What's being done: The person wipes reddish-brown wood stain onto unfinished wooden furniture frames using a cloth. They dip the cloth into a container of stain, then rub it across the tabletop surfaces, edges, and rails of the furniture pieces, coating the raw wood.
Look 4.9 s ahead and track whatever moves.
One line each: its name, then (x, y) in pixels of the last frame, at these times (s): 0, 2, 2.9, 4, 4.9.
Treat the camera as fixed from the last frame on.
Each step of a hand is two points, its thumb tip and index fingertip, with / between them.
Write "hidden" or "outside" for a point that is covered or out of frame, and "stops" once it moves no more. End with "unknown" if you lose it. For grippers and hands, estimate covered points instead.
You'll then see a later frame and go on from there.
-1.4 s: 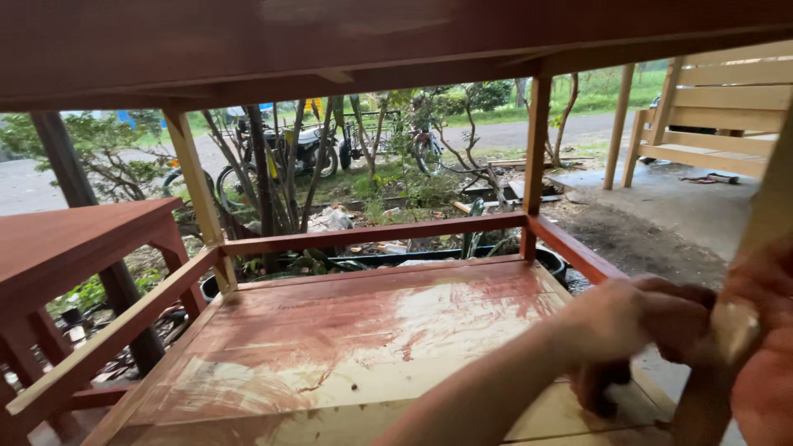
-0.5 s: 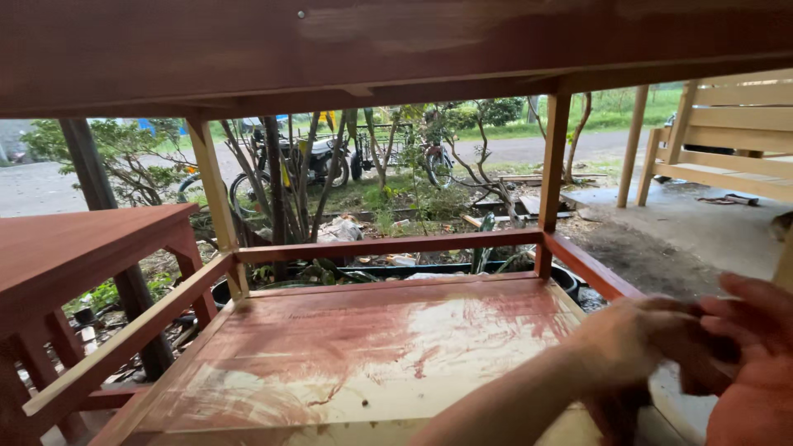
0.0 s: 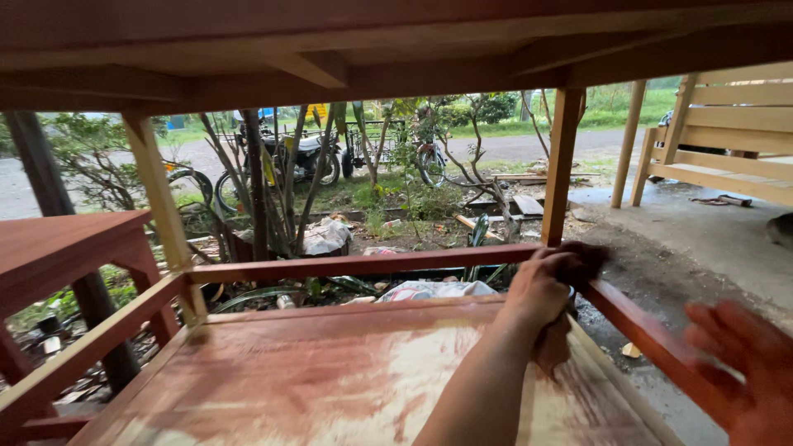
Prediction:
reddish-brown stained cloth: (572, 270) (645, 436) (377, 332) (478, 329) (321, 305)
left hand: (571, 278)/(582, 264) (666, 419)/(650, 398) (369, 353)/(371, 341) (557, 325)/(551, 315) (314, 265)/(321, 257)
right hand: (696, 363)/(718, 321) (762, 342)/(727, 316) (556, 293)/(523, 294) (583, 313)/(564, 320) (584, 311)/(568, 318)

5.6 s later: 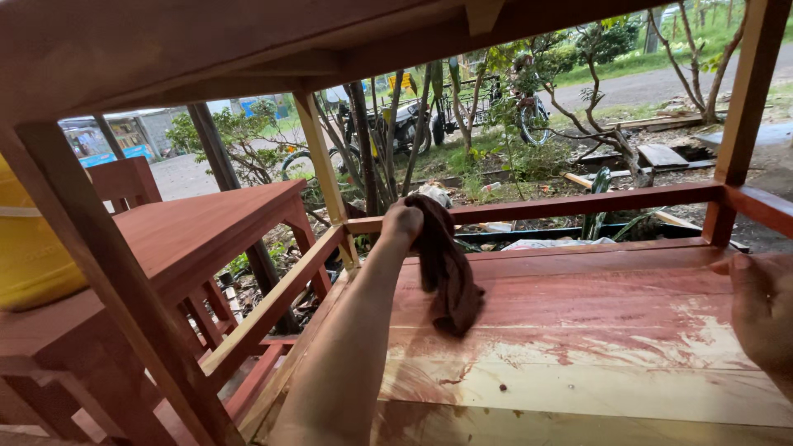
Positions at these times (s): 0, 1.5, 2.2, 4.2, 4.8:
reddish-brown stained cloth: (444, 263) (437, 254) (688, 250) (501, 281) (430, 303)
left hand: (415, 204)/(413, 206) (435, 255)/(423, 247) (676, 255)/(679, 240) (489, 277)/(495, 267) (442, 312)/(451, 300)
right hand: (739, 264)/(721, 270) (705, 263)/(699, 269) (689, 285)/(686, 264) (762, 253)/(740, 246) outside

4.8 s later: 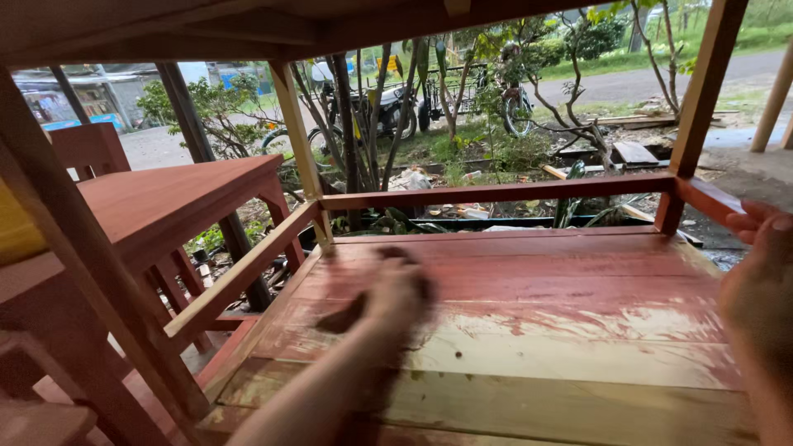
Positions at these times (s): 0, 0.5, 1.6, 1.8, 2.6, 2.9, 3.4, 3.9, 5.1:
reddish-brown stained cloth: (403, 282) (602, 284) (680, 348) (630, 307) (454, 290) (570, 291) (517, 291) (321, 291) (346, 297)
left hand: (414, 292)/(423, 280) (633, 267)/(606, 236) (724, 336)/(720, 291) (618, 365)/(660, 318) (468, 329)/(449, 293) (654, 356)/(637, 298) (509, 326)/(510, 313) (327, 308)/(322, 287) (363, 310)/(366, 285)
right hand: (783, 232)/(744, 224) (745, 230)/(713, 231) (744, 237)/(719, 230) (730, 240)/(708, 235) (627, 238)/(613, 238) (651, 242)/(633, 239) (639, 250)/(627, 252) (611, 237)/(599, 240) (636, 241)/(621, 250)

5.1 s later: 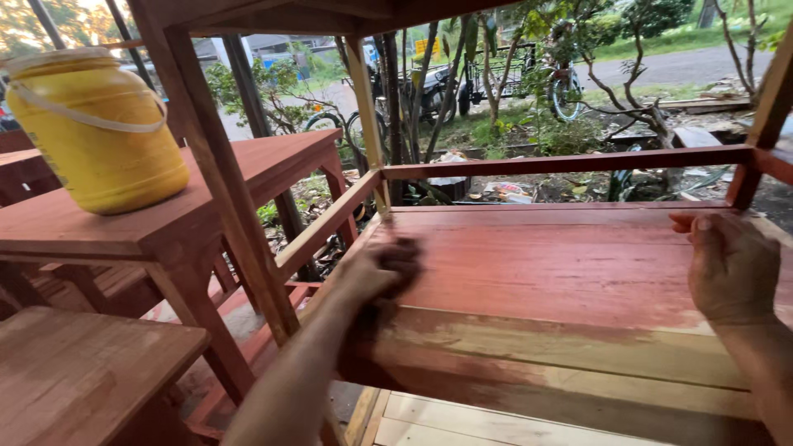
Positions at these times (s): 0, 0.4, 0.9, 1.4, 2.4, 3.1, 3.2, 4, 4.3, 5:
reddish-brown stained cloth: (399, 264) (435, 262) (780, 334) (682, 321) (784, 348) (507, 256) (459, 253) (614, 272) (718, 275) (389, 287)
left hand: (415, 276)/(418, 254) (436, 275)/(435, 257) outside (640, 339)/(712, 321) outside (508, 263)/(512, 249) (464, 259)/(466, 246) (622, 285)/(622, 272) outside (387, 282)/(390, 267)
right hand: (702, 216)/(684, 226) outside/(789, 220) outside outside outside (791, 228)/(765, 232) (790, 228)/(762, 230) outside/(760, 228) outside/(782, 237) (635, 237)/(613, 241)

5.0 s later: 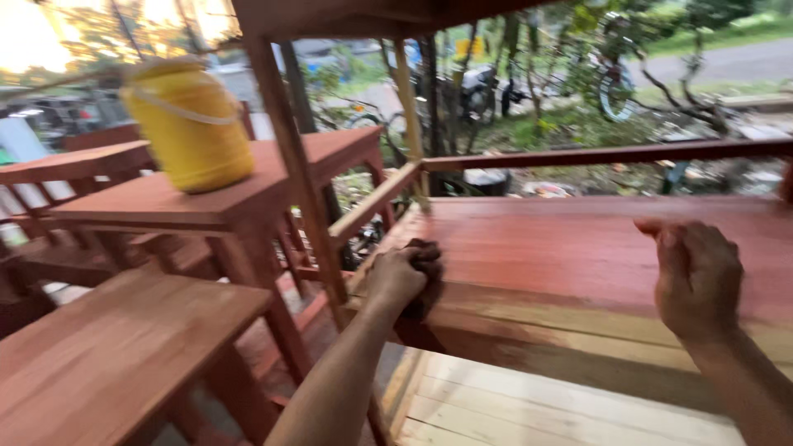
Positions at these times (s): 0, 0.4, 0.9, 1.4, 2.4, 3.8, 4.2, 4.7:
reddish-brown stained cloth: (424, 273) (414, 255) (547, 274) (395, 259) (490, 282) outside (607, 329) (781, 342)
left hand: (422, 267)/(426, 254) (428, 255)/(416, 256) (575, 304)/(553, 282) (402, 256)/(400, 251) (489, 274)/(496, 273) outside (579, 344)/(618, 310) (755, 352)/outside
right hand: (669, 226)/(648, 231) (663, 221)/(643, 226) (640, 238)/(624, 243) (655, 240)/(638, 250) (698, 239)/(680, 244) outside outside outside

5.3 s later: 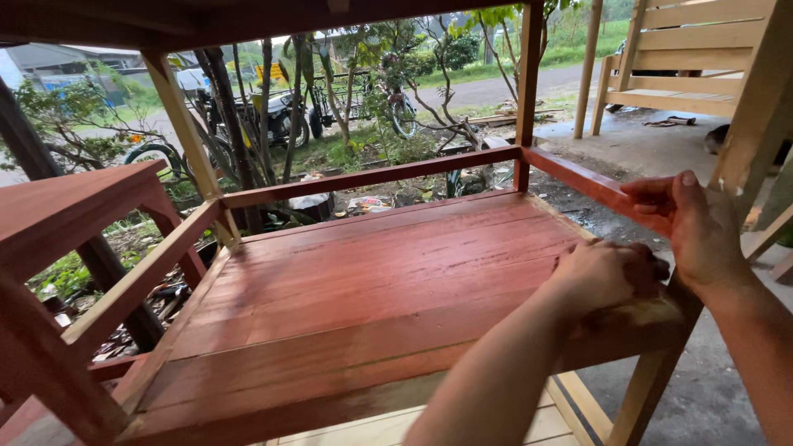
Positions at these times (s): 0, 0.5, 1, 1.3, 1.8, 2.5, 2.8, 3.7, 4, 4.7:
reddish-brown stained cloth: (638, 273) (547, 338) (633, 333) (564, 317) (443, 317) (626, 299) (659, 316) (224, 342) (373, 295) (525, 258)
left hand: (638, 290)/(643, 265) (530, 362)/(554, 320) (693, 338)/(702, 321) (577, 347)/(602, 311) (439, 325)/(438, 304) (669, 318)/(655, 296) (687, 345)/(693, 324) (231, 307)/(217, 324) (383, 273)/(360, 275) (533, 245)/(528, 237)
right hand: (689, 172)/(639, 187) (686, 163)/(634, 183) (680, 160)/(623, 183) (677, 160)/(628, 180) (668, 158)/(621, 179) (649, 167)/(619, 181) (643, 171)/(616, 184) (634, 160)/(608, 185) (633, 153)/(602, 179) (580, 170)/(554, 180)

